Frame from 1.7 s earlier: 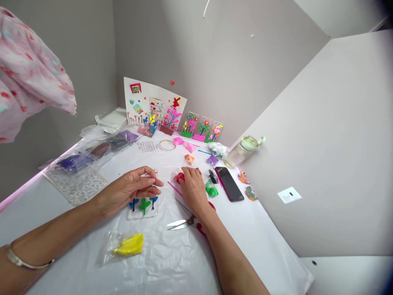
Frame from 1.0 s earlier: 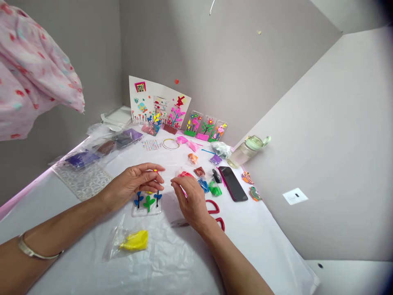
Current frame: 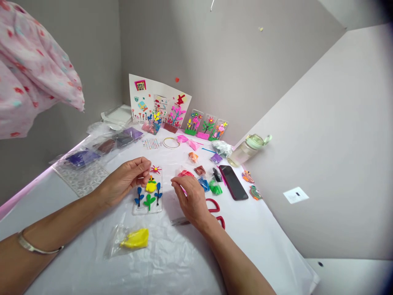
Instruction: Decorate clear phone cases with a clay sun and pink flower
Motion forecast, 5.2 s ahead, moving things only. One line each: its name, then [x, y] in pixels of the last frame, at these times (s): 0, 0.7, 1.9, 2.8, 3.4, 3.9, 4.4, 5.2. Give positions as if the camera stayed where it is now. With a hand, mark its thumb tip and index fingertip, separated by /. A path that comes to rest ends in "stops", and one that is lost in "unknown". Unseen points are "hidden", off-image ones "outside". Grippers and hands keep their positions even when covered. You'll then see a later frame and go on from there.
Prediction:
left hand: [155, 162]/[148, 173] [156, 165]/[153, 169] [162, 173]/[159, 178] [157, 165]/[156, 175] [158, 169]/[157, 173] [148, 162]/[146, 163] stops
right hand: [174, 183]/[170, 185] [174, 183]/[170, 186] [161, 180]/[160, 173] [161, 173]/[158, 175] [161, 173]/[158, 174] [157, 175]/[157, 176] stops

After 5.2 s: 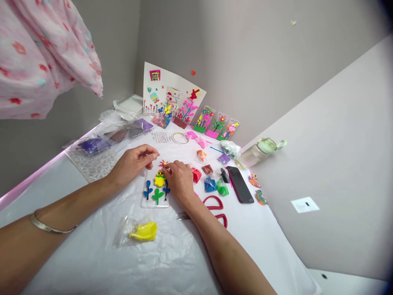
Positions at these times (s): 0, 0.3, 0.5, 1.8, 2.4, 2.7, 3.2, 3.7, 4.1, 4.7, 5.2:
clear phone case with clay chick, plants and sun: [158, 182] [158, 182] [158, 182] [164, 173] [156, 176] [155, 178] [159, 175] [157, 177] [155, 176] [157, 177] [164, 178]
left hand: [160, 156]/[158, 157] [159, 156]/[157, 157] [158, 155]/[157, 156] [160, 155]/[153, 143] [166, 156]/[164, 141] [167, 157]/[163, 142] [154, 147]/[152, 145] [159, 152]/[159, 153] [162, 154]/[152, 145] [156, 141]/[149, 137] [167, 151]/[163, 156]
right hand: [163, 169]/[165, 170] [164, 168]/[164, 171] [166, 168]/[164, 170] [178, 162]/[174, 159] [168, 169]/[166, 165] [166, 170]/[164, 166] [173, 166]/[172, 163] [170, 166]/[168, 164] [168, 168]/[167, 165] [172, 167]/[170, 164] [178, 162]/[178, 161]

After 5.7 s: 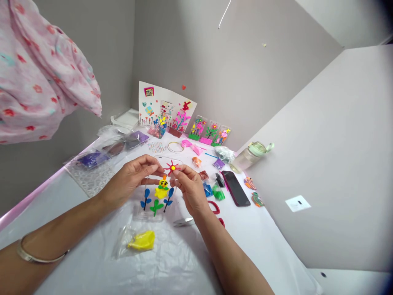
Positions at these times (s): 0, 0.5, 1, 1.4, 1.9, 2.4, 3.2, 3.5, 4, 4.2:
right hand: [173, 170]/[173, 172] [176, 170]/[176, 171] [178, 170]/[174, 170] [178, 170]/[174, 170] [177, 171]/[174, 172] [185, 169]/[183, 178] [177, 170]/[175, 172] [178, 171]/[176, 171] [184, 168]/[181, 170] [183, 169]/[180, 167]

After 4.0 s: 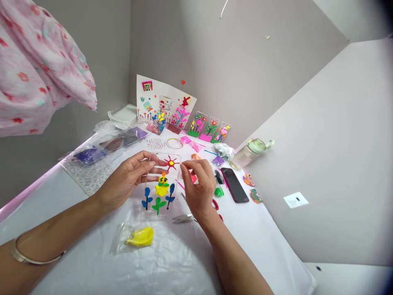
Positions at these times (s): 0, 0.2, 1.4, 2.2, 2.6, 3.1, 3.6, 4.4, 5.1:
clear phone case with clay chick, plants and sun: [162, 185] [161, 185] [160, 188] [159, 187] [160, 188] [160, 190] [159, 195] [160, 197] [162, 186]
left hand: [158, 160]/[159, 163] [160, 160]/[159, 163] [159, 161]/[160, 164] [161, 161]/[160, 164] [162, 162]/[161, 165] [163, 164]/[161, 167] [164, 167]/[162, 170] [165, 168]/[163, 172] [161, 161]/[159, 163]

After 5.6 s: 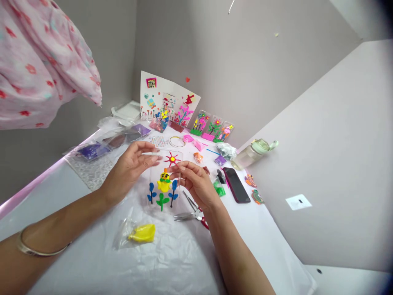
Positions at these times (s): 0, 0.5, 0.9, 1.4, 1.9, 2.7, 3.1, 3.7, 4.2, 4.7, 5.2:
clear phone case with clay chick, plants and sun: [164, 182] [161, 184] [158, 185] [158, 184] [160, 188] [157, 175] [154, 176] [153, 175] [165, 173] [163, 173] [164, 176]
left hand: [159, 155]/[155, 149] [160, 162]/[161, 163] [159, 164]/[162, 164] [157, 160]/[160, 160] [159, 161]/[163, 163] [164, 166]/[162, 166] [160, 162]/[158, 163] [159, 161]/[158, 163] [156, 155]/[154, 150] [160, 160]/[157, 162] [160, 161]/[158, 158]
right hand: [179, 166]/[176, 170] [174, 168]/[174, 170] [172, 169]/[170, 171] [173, 168]/[172, 170] [171, 169]/[171, 173] [173, 167]/[171, 166] [168, 169]/[167, 167] [168, 168]/[167, 167] [180, 162]/[180, 162] [178, 163]/[176, 163] [176, 166]/[176, 163]

